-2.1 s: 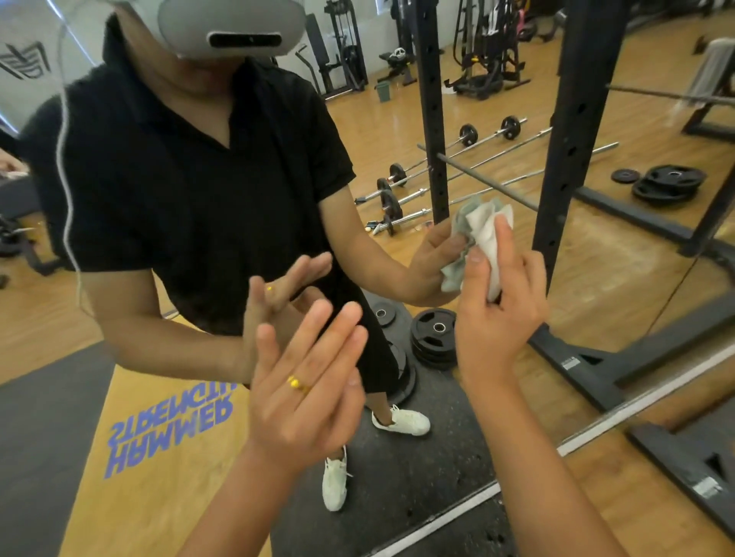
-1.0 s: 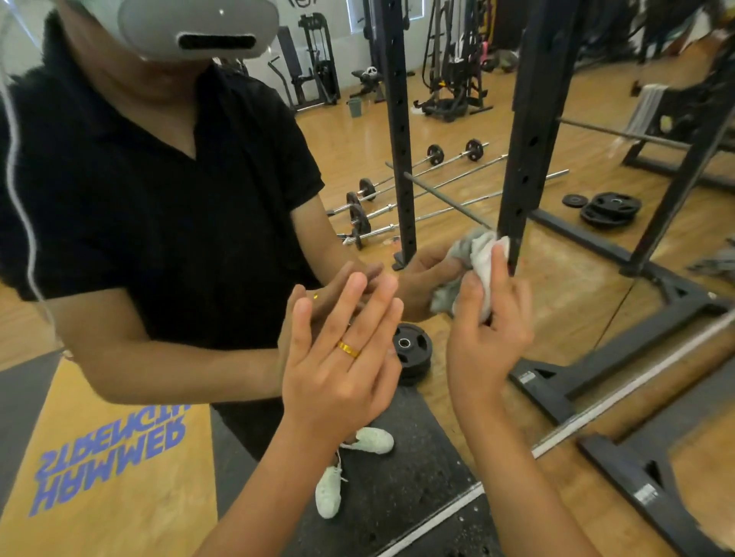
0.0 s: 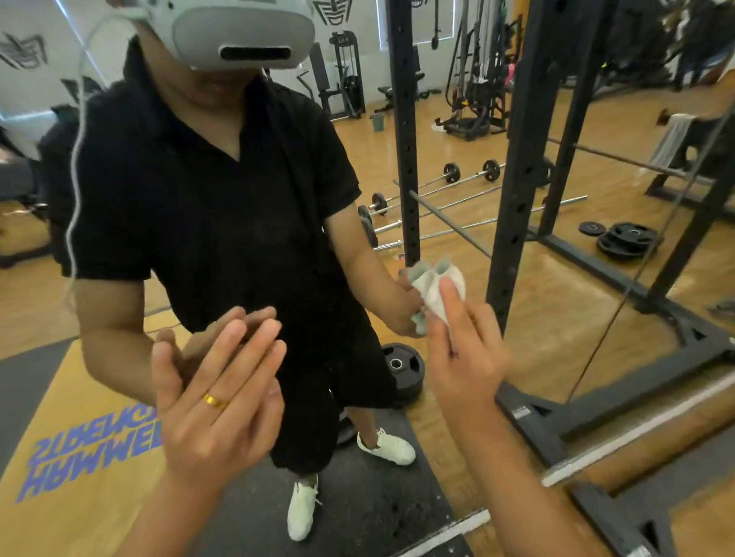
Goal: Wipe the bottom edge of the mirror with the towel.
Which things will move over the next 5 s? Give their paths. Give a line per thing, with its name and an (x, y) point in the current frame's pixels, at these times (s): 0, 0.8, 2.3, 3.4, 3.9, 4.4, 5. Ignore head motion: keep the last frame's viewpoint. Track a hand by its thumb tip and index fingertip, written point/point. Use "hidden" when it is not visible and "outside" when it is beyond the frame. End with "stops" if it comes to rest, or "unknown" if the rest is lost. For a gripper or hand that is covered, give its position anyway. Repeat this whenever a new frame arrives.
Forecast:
white towel: (440, 294) (563, 260) (606, 319) (586, 350) (564, 358) (558, 358) (534, 348)
left hand: (262, 361)/(270, 327) (495, 309)/(514, 272) (471, 340)/(486, 312) (416, 358)/(430, 326) (413, 356)/(426, 326) (345, 353)/(367, 317) (376, 348)/(389, 320)
right hand: (444, 305)/(454, 279) (557, 272)/(579, 246) (602, 320)/(618, 308) (587, 347)/(598, 339) (561, 358)/(576, 348) (555, 357)/(571, 345) (529, 352)/(548, 338)

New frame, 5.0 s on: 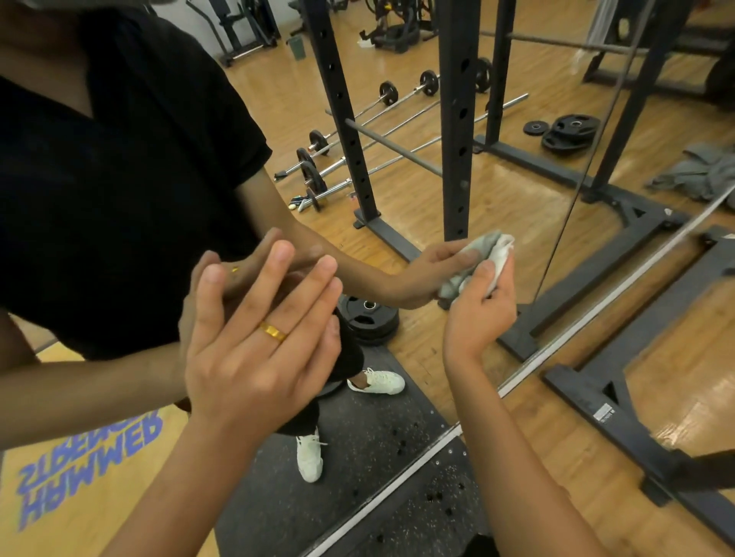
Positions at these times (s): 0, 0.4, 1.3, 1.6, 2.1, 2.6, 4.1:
white towel: (496, 260) (481, 289) (422, 306) (423, 317) (394, 329) (378, 342) (327, 407)
left hand: (316, 303)/(322, 266) (321, 305)/(321, 269) (292, 337)/(306, 299) (242, 364)/(248, 322) (248, 371)/(257, 337) (250, 378)/(256, 331) (106, 478)/(121, 425)
right hand: (492, 264)/(509, 246) (472, 293)/(486, 273) (417, 316)/(438, 293) (416, 326)/(441, 303) (387, 337)/(411, 311) (371, 353)/(395, 327) (316, 416)/(348, 386)

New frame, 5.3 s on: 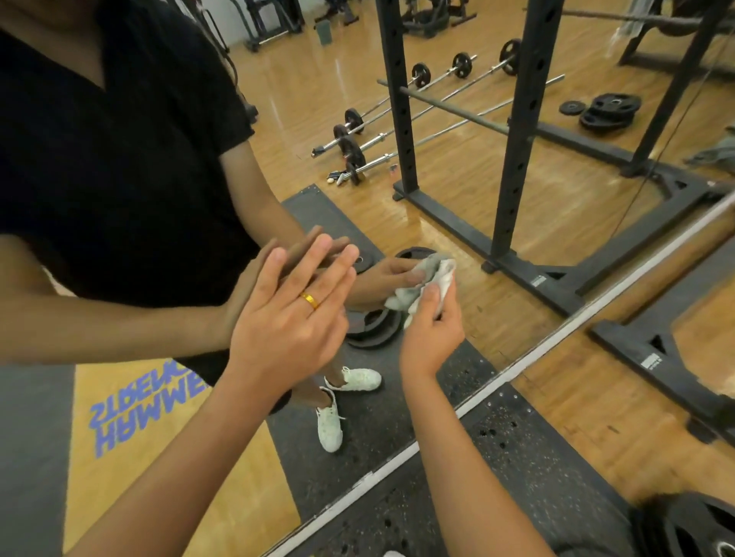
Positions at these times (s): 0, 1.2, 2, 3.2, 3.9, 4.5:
white towel: (442, 281) (398, 307) (351, 331) (343, 350) (250, 393) (260, 387)
left hand: (330, 290)/(341, 255) (237, 344)/(247, 302) (239, 341)/(251, 300) (68, 423)/(65, 385) (67, 423)/(62, 382) (78, 419)/(59, 380)
right hand: (436, 285)/(453, 269) (392, 315)/(414, 295) (341, 343)/(370, 316) (332, 359)/(359, 334) (244, 404)/(268, 374) (251, 404)/(281, 373)

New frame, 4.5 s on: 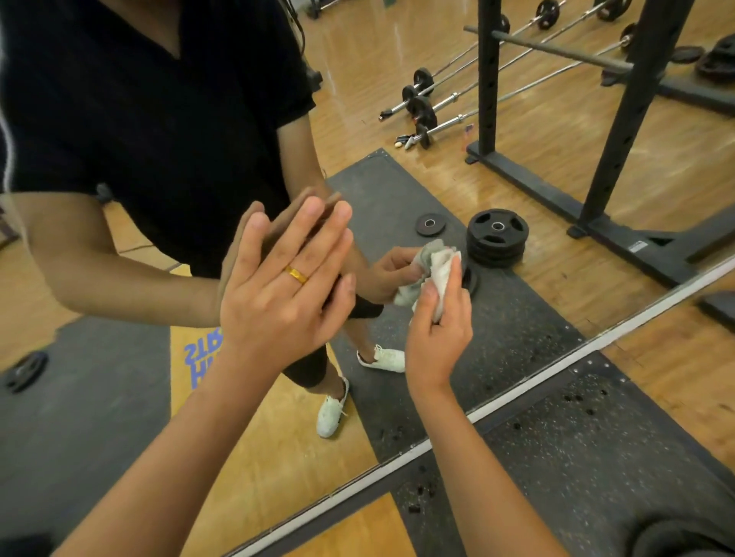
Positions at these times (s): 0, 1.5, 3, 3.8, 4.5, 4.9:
white towel: (441, 273) (354, 205) (383, 330) (312, 358) (331, 350) (318, 367)
left hand: (334, 255)/(330, 212) (248, 298)/(259, 259) (186, 372)/(200, 334) (195, 374)/(202, 332) (197, 368)/(200, 330) (197, 367)/(202, 331)
right hand: (436, 287)/(459, 263) (350, 233)/(373, 192) (372, 337)/(400, 315) (300, 369)/(329, 343) (321, 361)/(348, 338) (310, 377)/(334, 351)

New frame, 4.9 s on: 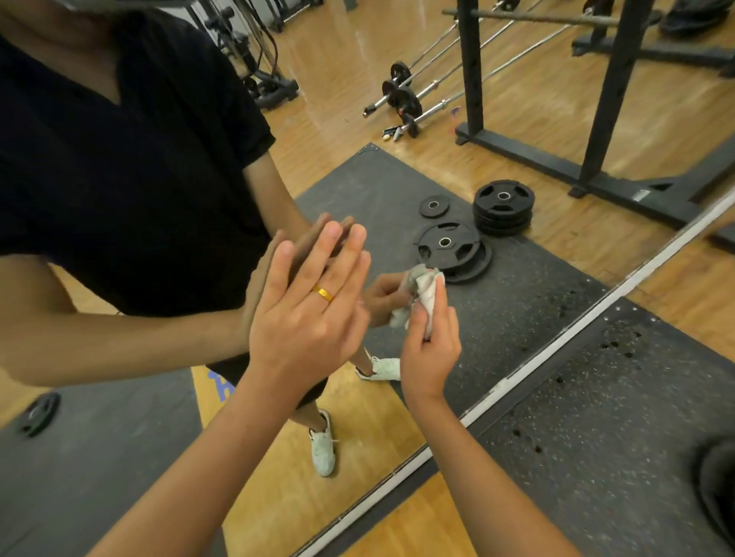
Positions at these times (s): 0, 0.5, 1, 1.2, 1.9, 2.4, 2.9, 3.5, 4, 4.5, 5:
white towel: (427, 294) (426, 306) (402, 329) (408, 333) (376, 340) (347, 332) (330, 301) (334, 377) (337, 393) (322, 379) (320, 381)
left hand: (346, 280)/(351, 240) (348, 282)/(350, 241) (349, 285)/(353, 245) (332, 302)/(342, 271) (226, 367)/(234, 331) (226, 376)/(232, 332) (221, 372)/(231, 338) (224, 380)/(237, 343) (227, 374)/(239, 340) (220, 387)/(237, 345) (62, 483)/(79, 436)
right hand: (422, 303)/(441, 276) (419, 315)/(437, 294) (399, 335)/(416, 314) (402, 340)/(421, 319) (367, 346)/(392, 320) (340, 345)/(361, 313) (333, 325)/(347, 288) (325, 387)/(347, 359) (326, 400)/(350, 372) (311, 392)/(339, 362) (310, 393)/(339, 365)

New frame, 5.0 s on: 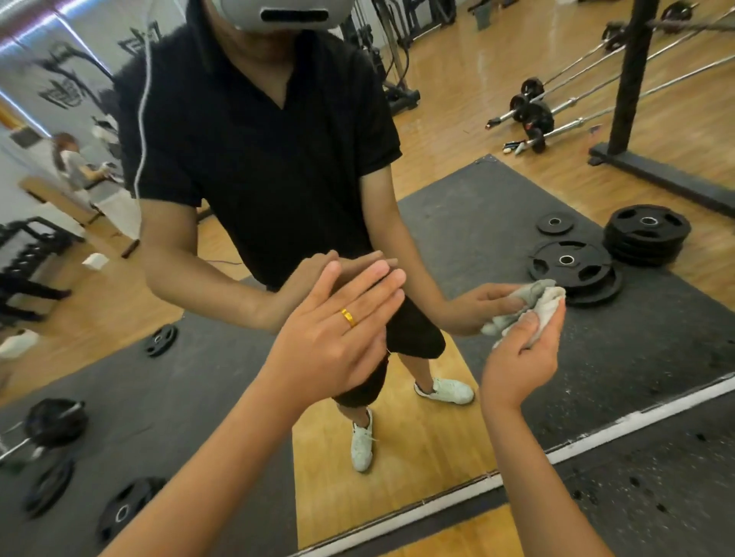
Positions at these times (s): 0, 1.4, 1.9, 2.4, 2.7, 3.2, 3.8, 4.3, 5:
white towel: (544, 308) (441, 338) (422, 346) (427, 354) (325, 384) (364, 367) (381, 344) (341, 386) (326, 398)
left hand: (378, 311)/(392, 280) (382, 315)/(389, 282) (381, 325)/(392, 293) (282, 360)/(295, 327) (282, 363)/(294, 326) (278, 360)/(289, 323) (290, 358)/(290, 326) (291, 358)/(292, 326) (256, 381)/(269, 354)
right hand: (537, 315)/(564, 298) (435, 350)/(462, 323) (415, 359)/(444, 334) (412, 361)/(444, 341) (315, 392)/(345, 363) (353, 375)/(385, 353) (372, 358)/(396, 331) (337, 391)/(356, 364) (318, 407)/(345, 380)

